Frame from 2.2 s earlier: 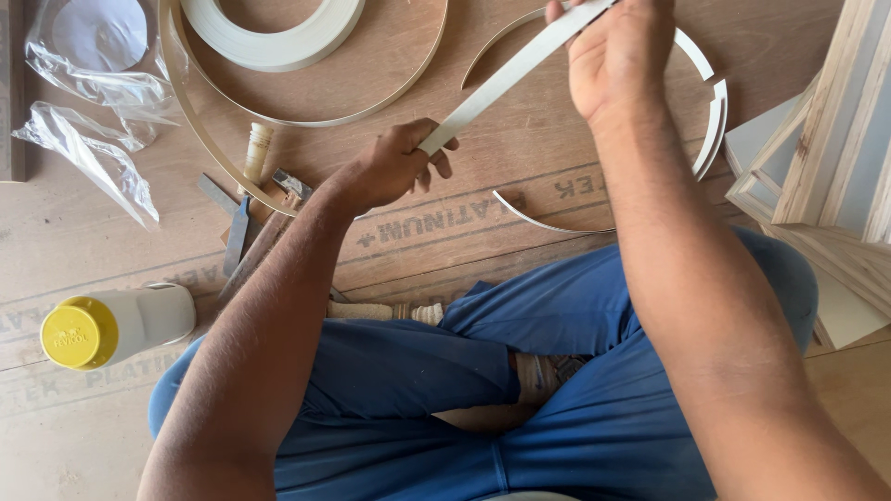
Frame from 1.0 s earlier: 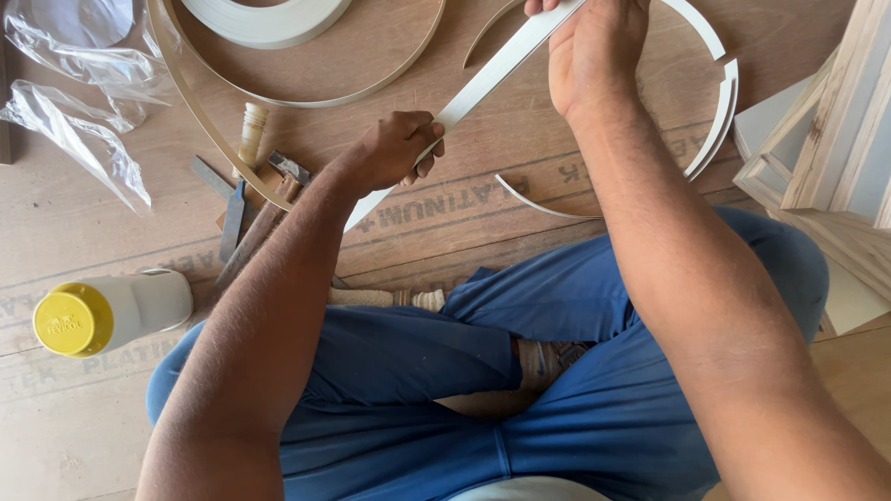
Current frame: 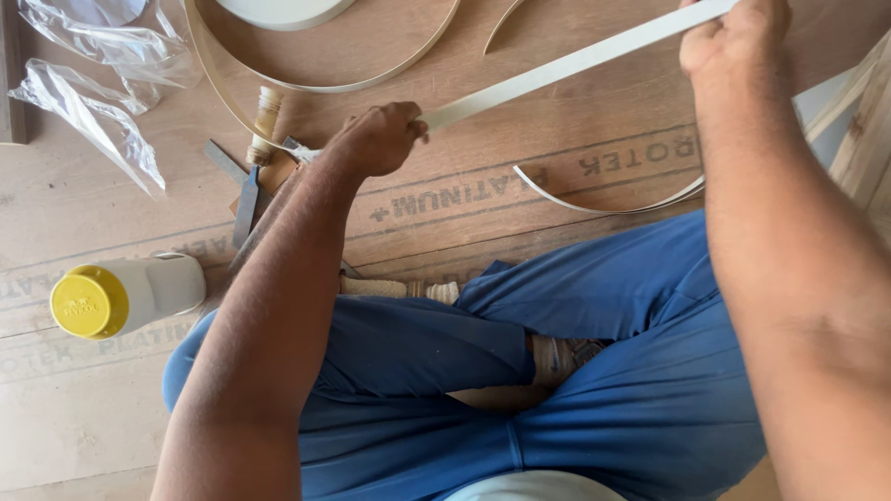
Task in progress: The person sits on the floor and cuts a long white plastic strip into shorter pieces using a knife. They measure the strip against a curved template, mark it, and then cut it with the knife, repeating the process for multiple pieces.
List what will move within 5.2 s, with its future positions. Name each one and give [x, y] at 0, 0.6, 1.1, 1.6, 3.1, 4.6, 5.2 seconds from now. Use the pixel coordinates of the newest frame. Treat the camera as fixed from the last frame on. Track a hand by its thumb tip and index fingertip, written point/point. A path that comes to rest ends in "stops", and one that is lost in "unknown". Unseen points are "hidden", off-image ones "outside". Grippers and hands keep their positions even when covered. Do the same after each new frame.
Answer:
long white edge banding strip: [251, 128] [289, 139] [293, 127] [297, 123] [304, 126] [284, 126] [364, 119]
short white strip piece: [571, 64] [567, 88] [563, 81] [570, 81] [562, 82] [531, 87] [559, 87]
left hand: [423, 120]/[419, 137] [410, 111]/[412, 108] [411, 105]/[410, 100] [412, 103]/[413, 99] [412, 102]/[412, 103] [403, 106]/[401, 95] [349, 117]/[319, 99]
right hand: outside [708, 42]/[705, 50] [699, 46]/[711, 46] [671, 55]/[721, 37] [602, 75]/[670, 48] [544, 91]/[540, 60] [438, 135]/[419, 104]

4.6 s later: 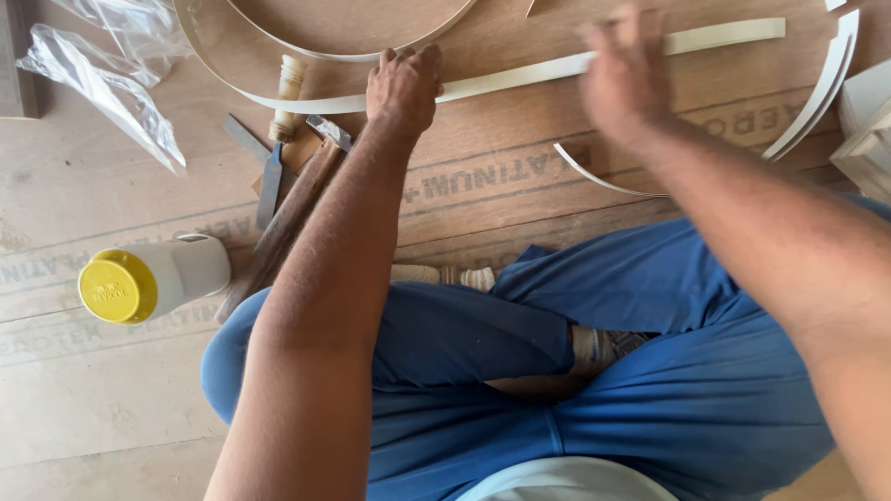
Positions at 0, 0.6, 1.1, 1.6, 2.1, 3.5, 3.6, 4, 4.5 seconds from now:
long white edge banding strip: [313, 106] [397, 100] [370, 106] [349, 111] [381, 113] [304, 114] [305, 116] [310, 114] [314, 112]
short white strip piece: [574, 64] [606, 64] stops
chisel with cream handle: [280, 136] [280, 136] [308, 132] [264, 222] hidden [413, 80] [419, 82] [422, 79] [427, 79]
left hand: [435, 84]/[433, 72] [378, 96]/[347, 78] [296, 143]/[272, 118] [270, 215]/[258, 213] unknown
right hand: [588, 68]/[585, 34] [473, 116]/[453, 82] [462, 117]/[440, 93] [457, 101]/[455, 91] [457, 107]/[455, 95] [445, 107]/[451, 93] stops

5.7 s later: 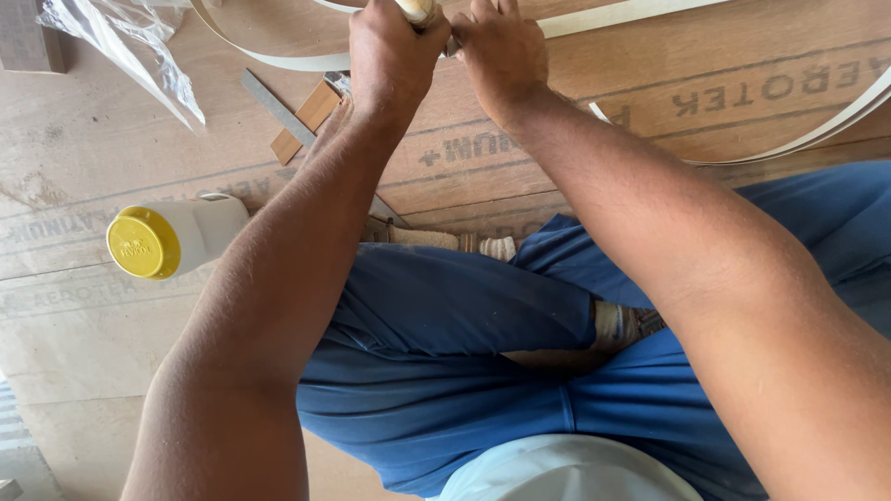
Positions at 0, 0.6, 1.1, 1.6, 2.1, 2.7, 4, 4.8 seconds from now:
long white edge banding strip: [313, 63] [297, 71] [297, 71] [297, 71] [297, 71] [297, 71] [297, 71] [223, 43]
short white strip piece: [633, 10] [654, 4] outside hidden hidden hidden hidden hidden
chisel with cream handle: [425, 19] [414, 16] [412, 2] [415, 13] [421, 7] [409, 7] [443, 14] [458, 156]
wooden-handled hammer: [326, 135] [326, 135] [326, 135] [298, 187] [260, 172] [251, 84] [308, 235] [299, 241]
left hand: [438, 18]/[420, 15] [434, 21]/[421, 21] [443, 18]/[427, 1] [311, 194]/[289, 172] [244, 213]/[234, 181] [253, 151]/[241, 121] [302, 360]/[298, 348] [294, 51]/[289, 87]
right hand: [465, 52]/[464, 45] [461, 10]/[468, 4] [393, 14]/outside [404, 10]/outside [399, 11]/outside [392, 10]/outside outside [593, 58]/outside

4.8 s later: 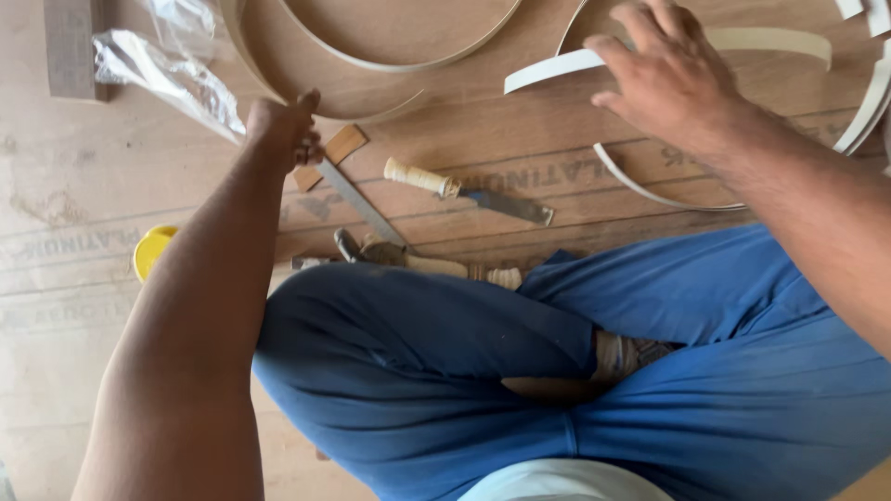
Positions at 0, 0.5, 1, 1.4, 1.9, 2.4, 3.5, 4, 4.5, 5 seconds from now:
long white edge banding strip: [265, 86] [261, 102] outside [517, 55] [538, 17] outside outside outside [615, 166] [564, 170]
short white strip piece: [710, 39] [646, 52] [675, 82] [724, 136] [807, 76] [887, 16] outside outside [731, 3] [623, 57]
left hand: [317, 90]/[310, 122] [194, 16]/[163, 8] [503, 18]/outside [528, 179]/[561, 130] outside [723, 129]/[707, 121] [676, 179]/[673, 201] [673, 195]/[663, 191] [496, 117]/[501, 125] [448, 122]/[447, 135]
right hand: [595, 107]/[591, 43] [605, 88]/[623, 63] unknown

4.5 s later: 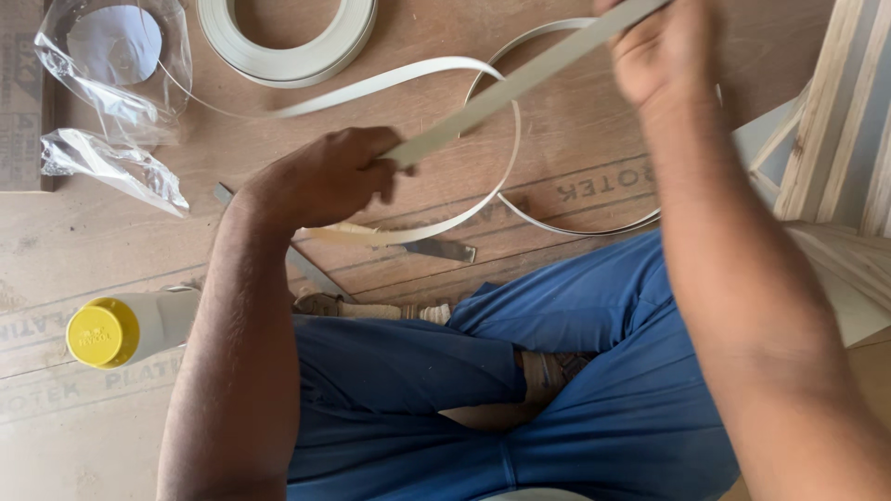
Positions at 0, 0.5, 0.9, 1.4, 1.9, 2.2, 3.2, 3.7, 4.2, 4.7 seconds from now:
long white edge banding strip: [487, 202] [462, 212] [465, 214] [453, 237] [191, 127] [230, 206] [242, 195] [244, 190] [233, 191] [240, 191]
short white strip piece: [522, 81] [490, 119] [500, 116] [482, 108] [511, 115] [526, 119] [524, 131] [509, 128] stops
left hand: [390, 170]/[399, 176] [366, 177]/[367, 188] [380, 179]/[379, 197] [356, 174]/[362, 186] [316, 159]/[315, 170] [384, 154]/[379, 166] [374, 160]/[372, 161] [372, 157]/[371, 156] stops
right hand: outside [581, 70]/[581, 66] [597, 56]/[592, 57] [622, 31]/[607, 36] [543, 40]/[544, 42] [645, 84]/[650, 78] [647, 94]/[667, 91] [608, 100]/[611, 93] [443, 167]/[472, 150] [412, 192]/[382, 160]

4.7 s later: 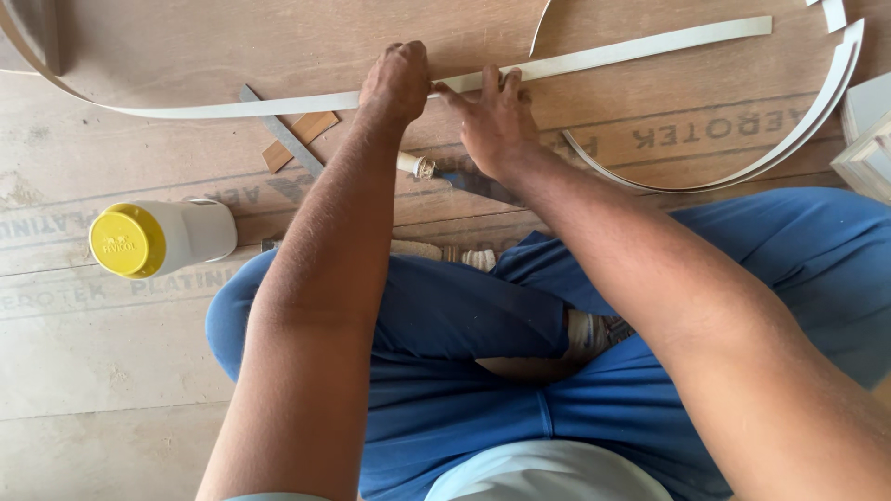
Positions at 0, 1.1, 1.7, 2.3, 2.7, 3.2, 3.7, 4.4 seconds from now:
long white edge banding strip: [278, 106] [304, 118] [235, 128] [246, 116] [245, 120] [238, 130] stops
short white strip piece: [599, 56] [583, 70] [587, 64] [595, 59] [591, 58] [580, 69] stops
chisel with cream handle: [443, 174] [374, 90] [387, 94] [396, 84] [401, 97] [384, 78] [372, 59] [376, 62]
left hand: [430, 82]/[422, 75] [359, 40]/[351, 35] [418, 113]/[403, 102] [424, 114]/[409, 95] [429, 126]/[419, 102] [411, 91]/[406, 85] [393, 70]/[385, 60] [395, 71]/[381, 64]
right hand: [468, 125]/[439, 83] [480, 124]/[433, 93] [477, 125]/[433, 92] [474, 123]/[433, 89] [475, 126]/[430, 90] [473, 130]/[428, 93] stops

